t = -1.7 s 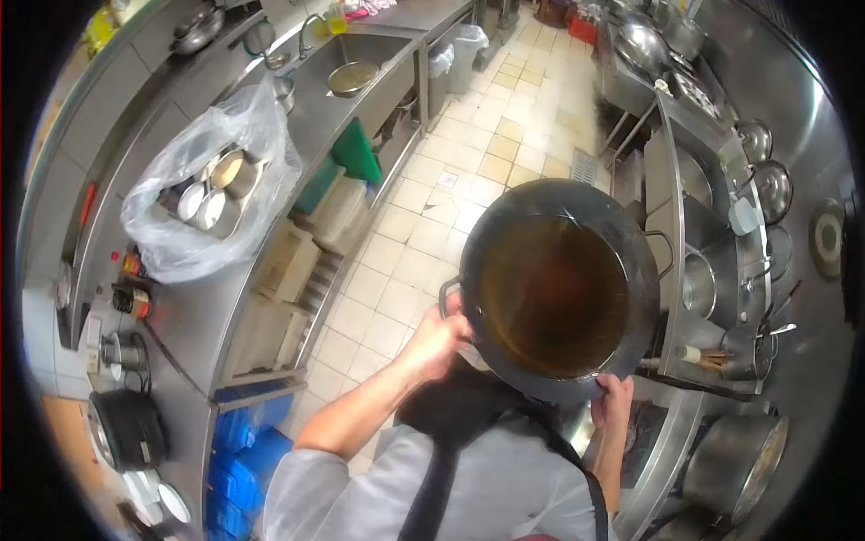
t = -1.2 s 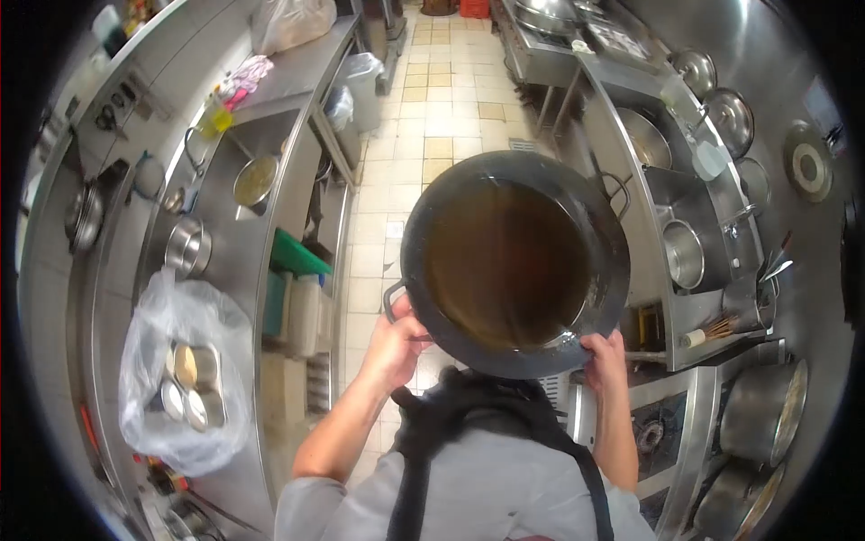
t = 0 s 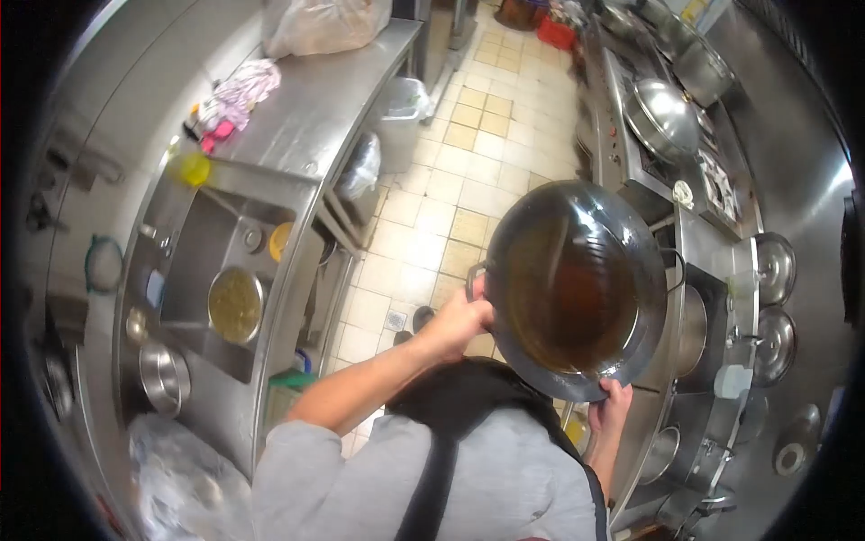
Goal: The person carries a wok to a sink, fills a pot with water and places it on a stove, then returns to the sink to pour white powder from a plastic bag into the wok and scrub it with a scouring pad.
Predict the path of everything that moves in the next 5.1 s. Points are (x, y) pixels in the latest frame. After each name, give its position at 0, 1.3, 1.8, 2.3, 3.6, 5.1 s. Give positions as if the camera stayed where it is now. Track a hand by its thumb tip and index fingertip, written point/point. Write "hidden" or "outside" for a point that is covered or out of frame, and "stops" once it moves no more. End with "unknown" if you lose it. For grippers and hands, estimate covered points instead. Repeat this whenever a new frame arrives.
black two-handled wok: (576, 289) (541, 34) outside outside outside outside
left hand: (496, 317)/(515, 280) (495, 29)/(499, 23) outside outside outside outside
right hand: (605, 382)/(613, 363) (577, 81)/(576, 75) (559, 28)/(560, 25) (568, 12)/(568, 11) outside outside

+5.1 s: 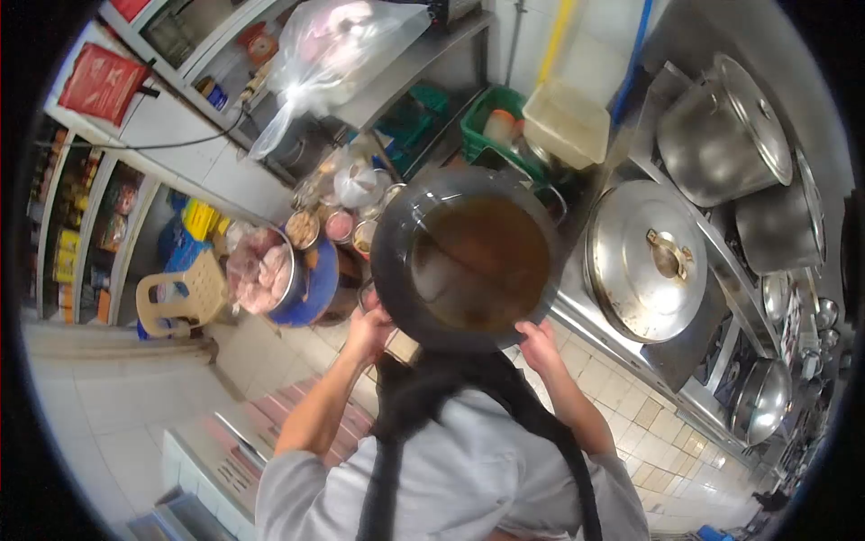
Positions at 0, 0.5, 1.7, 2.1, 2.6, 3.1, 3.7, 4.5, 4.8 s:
black two-handled wok: (468, 260) (467, 216) (484, 201) (487, 203) (487, 198) (490, 195) (488, 171) (487, 172) (483, 141)
left hand: (388, 319)/(394, 283) (390, 248)/(402, 223) (419, 206)/(430, 195) (423, 210)/(434, 200) (428, 198)/(440, 190) (431, 196)/(440, 193) (435, 174)/(442, 179) (425, 173)/(435, 176) (394, 151)/(408, 143)
right hand: (519, 325)/(521, 312) (506, 287)/(508, 275) (501, 258)/(504, 253) (507, 254)/(509, 251) (511, 252)/(513, 250) (519, 240)/(519, 244) (523, 192)/(523, 200) (520, 214)/(522, 219) (514, 206)/(517, 202)

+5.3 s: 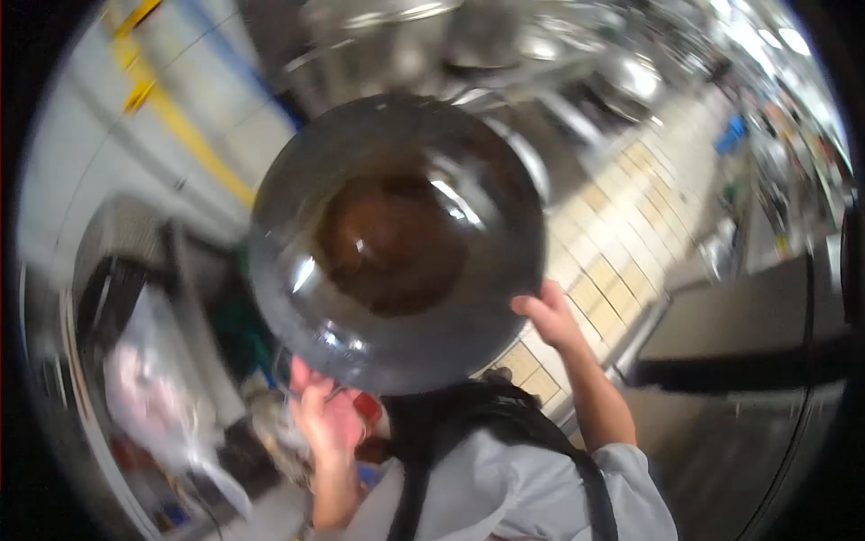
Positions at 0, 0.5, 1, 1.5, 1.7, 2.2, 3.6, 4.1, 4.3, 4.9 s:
black two-handled wok: (397, 243) (643, 255) (693, 238) (727, 237) (732, 235) (722, 170) (713, 110) (702, 85) (701, 79) (703, 77)
left hand: (323, 382)/(308, 339) (615, 293)/(614, 260) (674, 208)/(678, 200) (713, 189)/(718, 191) (721, 190)/(725, 193) (716, 143)/(716, 142) (713, 96)/(712, 93) (696, 75)/(694, 73) (695, 69)/(693, 68) (697, 65)/(697, 64)
right hand: (517, 301)/(508, 285) (680, 337)/(679, 327) (714, 297)/(714, 297) (728, 283)/(729, 283) (732, 273)/(732, 272) (740, 203)/(740, 203) (734, 129)/(731, 128) (725, 102)/(722, 100) (726, 105)/(722, 103) (723, 117)/(720, 115)

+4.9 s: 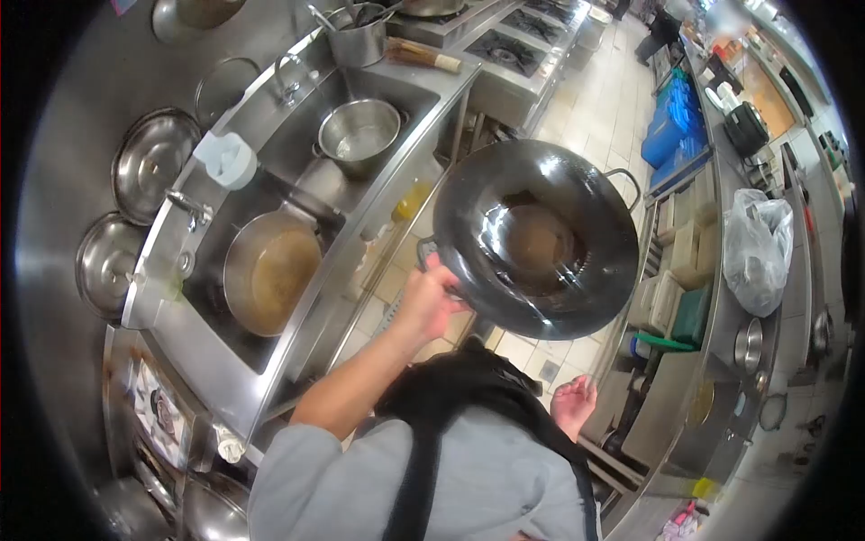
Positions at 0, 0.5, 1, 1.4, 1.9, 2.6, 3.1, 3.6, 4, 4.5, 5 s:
black two-handled wok: (535, 239) (541, 131) (530, 57) (512, 42) stops
left hand: (453, 278)/(465, 251) (493, 155)/(493, 141) (497, 57)/(496, 54) (494, 46)/(490, 44) (490, 77)/(483, 83) (286, 107)/(283, 116) (287, 99)/(291, 98) (288, 91)/(295, 93) (291, 77)/(301, 88) (330, 140)/(318, 156) (331, 151)/(321, 156)
right hand: (596, 382)/(587, 378) (643, 256)/(636, 254) (624, 185)/(617, 181) (615, 168)/(609, 168) (606, 142)/(599, 143) (578, 117)/(574, 120) (505, 76)/(503, 80) (433, 71)/(434, 76) (393, 89)/(396, 92) (394, 101)/(407, 109) (405, 116)/(404, 120)

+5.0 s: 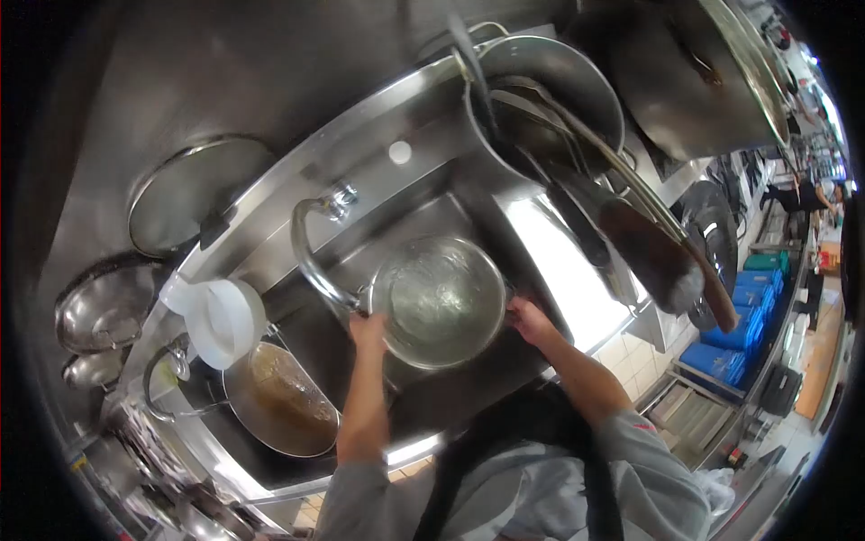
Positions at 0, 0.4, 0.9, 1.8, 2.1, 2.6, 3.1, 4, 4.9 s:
small two-handled steel pot: (437, 302) (443, 341) (545, 396) (713, 435) (741, 425) (771, 402) (791, 347) (770, 198) (759, 188)
left hand: (383, 315)/(367, 301) (375, 373)/(363, 354) (454, 455)/(449, 431) (717, 430)/(713, 416) (762, 392)/(758, 388) (795, 357)/(788, 364) (808, 304)/(801, 309) (765, 147)/(760, 154) (790, 209)/(787, 193)
right hand: (511, 300)/(505, 296) (537, 322)/(533, 316) (639, 385)/(636, 376) (722, 449)/(722, 445) (729, 452)/(732, 448) (745, 441)/(749, 437) (777, 379)/(779, 375) (780, 227)/(780, 229) (775, 211)/(773, 213)

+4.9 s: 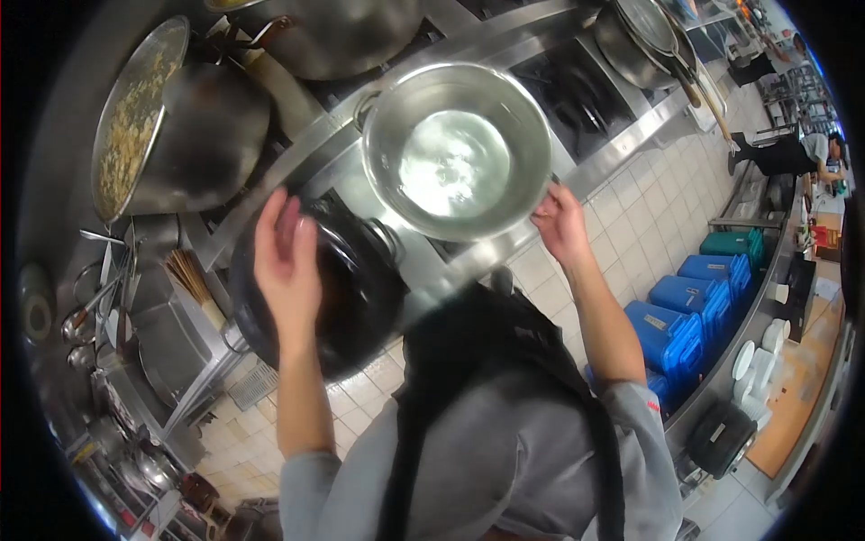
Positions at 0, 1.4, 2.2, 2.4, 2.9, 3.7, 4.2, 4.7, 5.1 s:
black two-handled wok: (331, 291) (331, 291) (331, 291) (331, 291) (331, 291) (303, 297) (275, 375) (214, 407) (183, 394)
left hand: (306, 222)/(281, 192) (441, 424)/(433, 423) (472, 472)/(467, 471) (481, 471)/(479, 471) (410, 488)/(410, 485) (374, 489)/(374, 488) (369, 480)/(372, 478) (309, 502)/(311, 499) (310, 490)/(315, 487)
right hand: (553, 184)/(549, 189) (552, 168)/(552, 178) (570, 210)/(548, 218) (527, 290)/(512, 301) (378, 340)/(375, 337) (365, 353)/(358, 341) (328, 434)/(321, 417) (255, 453)/(252, 446) (208, 426)/(205, 420)

